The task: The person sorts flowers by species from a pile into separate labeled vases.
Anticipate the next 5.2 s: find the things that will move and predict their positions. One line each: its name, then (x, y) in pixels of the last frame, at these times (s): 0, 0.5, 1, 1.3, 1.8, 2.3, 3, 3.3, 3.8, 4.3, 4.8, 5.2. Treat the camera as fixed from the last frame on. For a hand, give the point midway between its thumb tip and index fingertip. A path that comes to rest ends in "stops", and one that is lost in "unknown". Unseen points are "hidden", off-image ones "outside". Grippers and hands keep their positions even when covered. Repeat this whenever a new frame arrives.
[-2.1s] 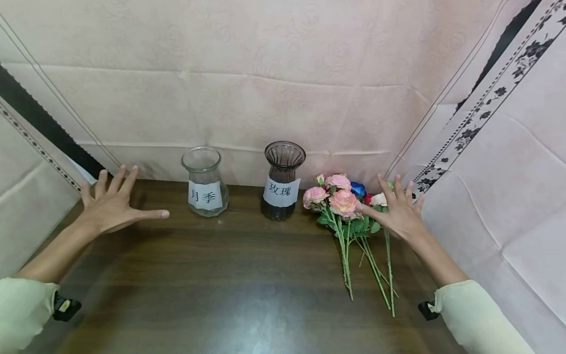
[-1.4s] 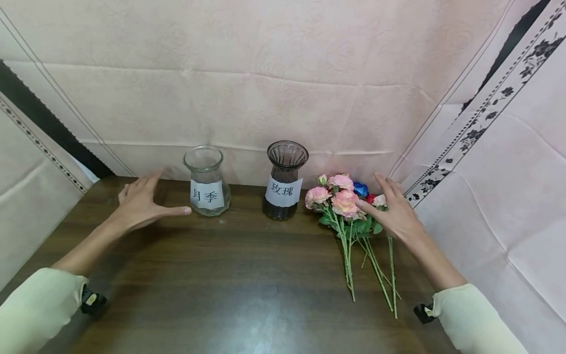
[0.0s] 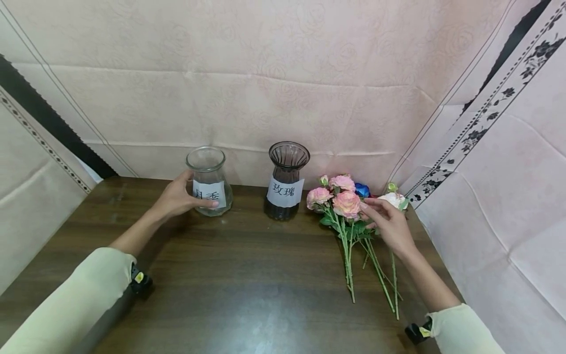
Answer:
pink flower sprig with two blooms and a bud: (339, 224) (339, 224) (339, 224) (339, 224) (339, 224) (338, 224) (336, 221) (334, 221) (332, 220) (332, 219) (336, 218) (343, 210)
pink flower sprig with two blooms and a bud: (349, 228) (349, 228) (349, 228) (349, 228) (349, 228) (350, 227) (346, 226) (343, 225) (340, 224) (339, 222) (343, 224) (350, 218)
right hand: (361, 202) (354, 215) (350, 230) (350, 236) (347, 253) (344, 260) (332, 252) (326, 254) (320, 251) (318, 247) (319, 244) (320, 240)

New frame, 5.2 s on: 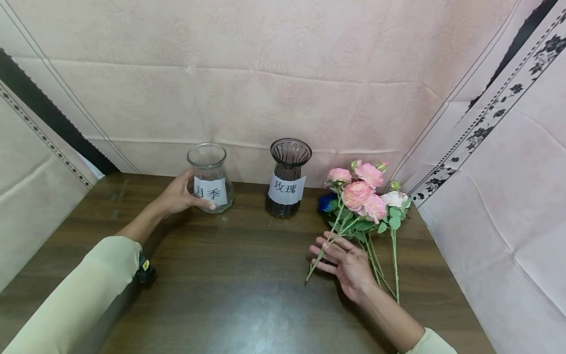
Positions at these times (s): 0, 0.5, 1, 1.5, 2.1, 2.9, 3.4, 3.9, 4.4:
pink flower sprig with two blooms and a bud: (345, 208) (350, 204) (356, 190) (355, 173) (349, 159) (327, 145) (312, 131) (298, 121) (279, 112)
pink flower sprig with two blooms and a bud: (352, 216) (357, 211) (365, 199) (365, 184) (360, 171) (339, 151) (324, 139) (308, 132) (289, 125)
right hand: (321, 239) (326, 229) (323, 211) (318, 194) (306, 175) (280, 153) (267, 141) (255, 130) (236, 119)

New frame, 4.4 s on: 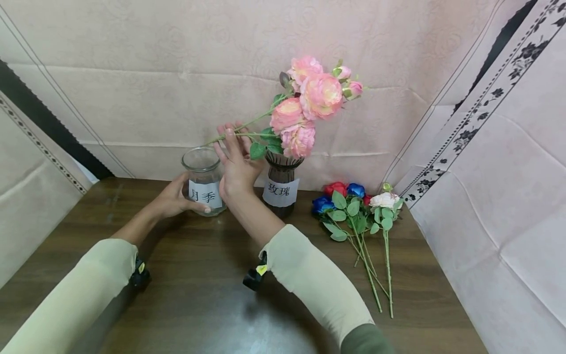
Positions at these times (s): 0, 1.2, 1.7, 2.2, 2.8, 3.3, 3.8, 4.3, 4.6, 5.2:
pink flower sprig with two blooms and a bud: (272, 116) (338, 152) (352, 180) (349, 193) (358, 183) (348, 167) (340, 158) (327, 152) (318, 150) (292, 138)
pink flower sprig with two blooms and a bud: (281, 128) (349, 167) (363, 192) (365, 206) (364, 249) stops
right hand: (230, 123) (290, 158) (320, 184) (322, 200) (323, 193) (308, 176) (297, 167) (280, 162) (271, 158) (247, 143)

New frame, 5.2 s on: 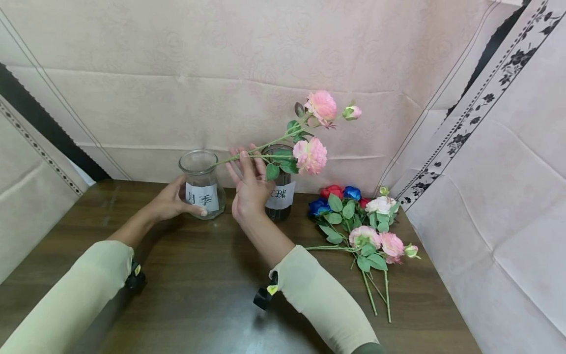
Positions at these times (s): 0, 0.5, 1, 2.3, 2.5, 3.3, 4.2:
pink flower sprig with two blooms and a bud: (289, 141) (272, 136) (260, 144) (231, 157) (218, 160) (207, 163) (207, 163)
right hand: (244, 146) (231, 145) (219, 154) (202, 160) (203, 170) (229, 213) (269, 223)

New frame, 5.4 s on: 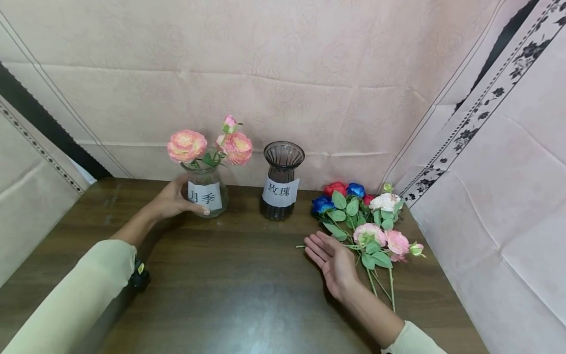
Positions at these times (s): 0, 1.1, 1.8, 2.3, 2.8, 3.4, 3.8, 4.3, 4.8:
pink flower sprig with two blooms and a bud: (365, 249) (366, 245) (373, 233) (383, 224) (382, 224) (376, 206) (359, 192) (332, 184) (308, 179)
right hand: (319, 235) (335, 236) (345, 227) (354, 219) (353, 218) (346, 199) (327, 186) (300, 180) (277, 174)

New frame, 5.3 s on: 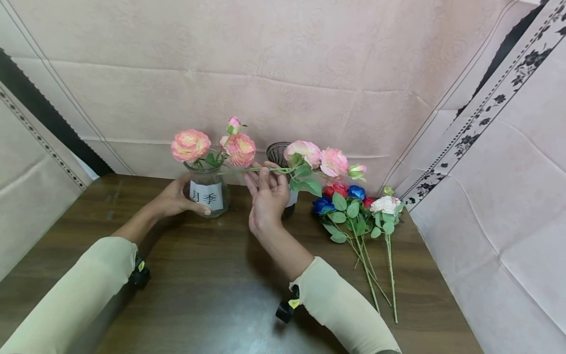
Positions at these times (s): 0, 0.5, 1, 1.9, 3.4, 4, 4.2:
pink flower sprig with two blooms and a bud: (295, 170) (284, 159) (266, 146) (241, 145) stops
right hand: (263, 164) (251, 154) (236, 150) (222, 156) (259, 207) (265, 211) (269, 212)

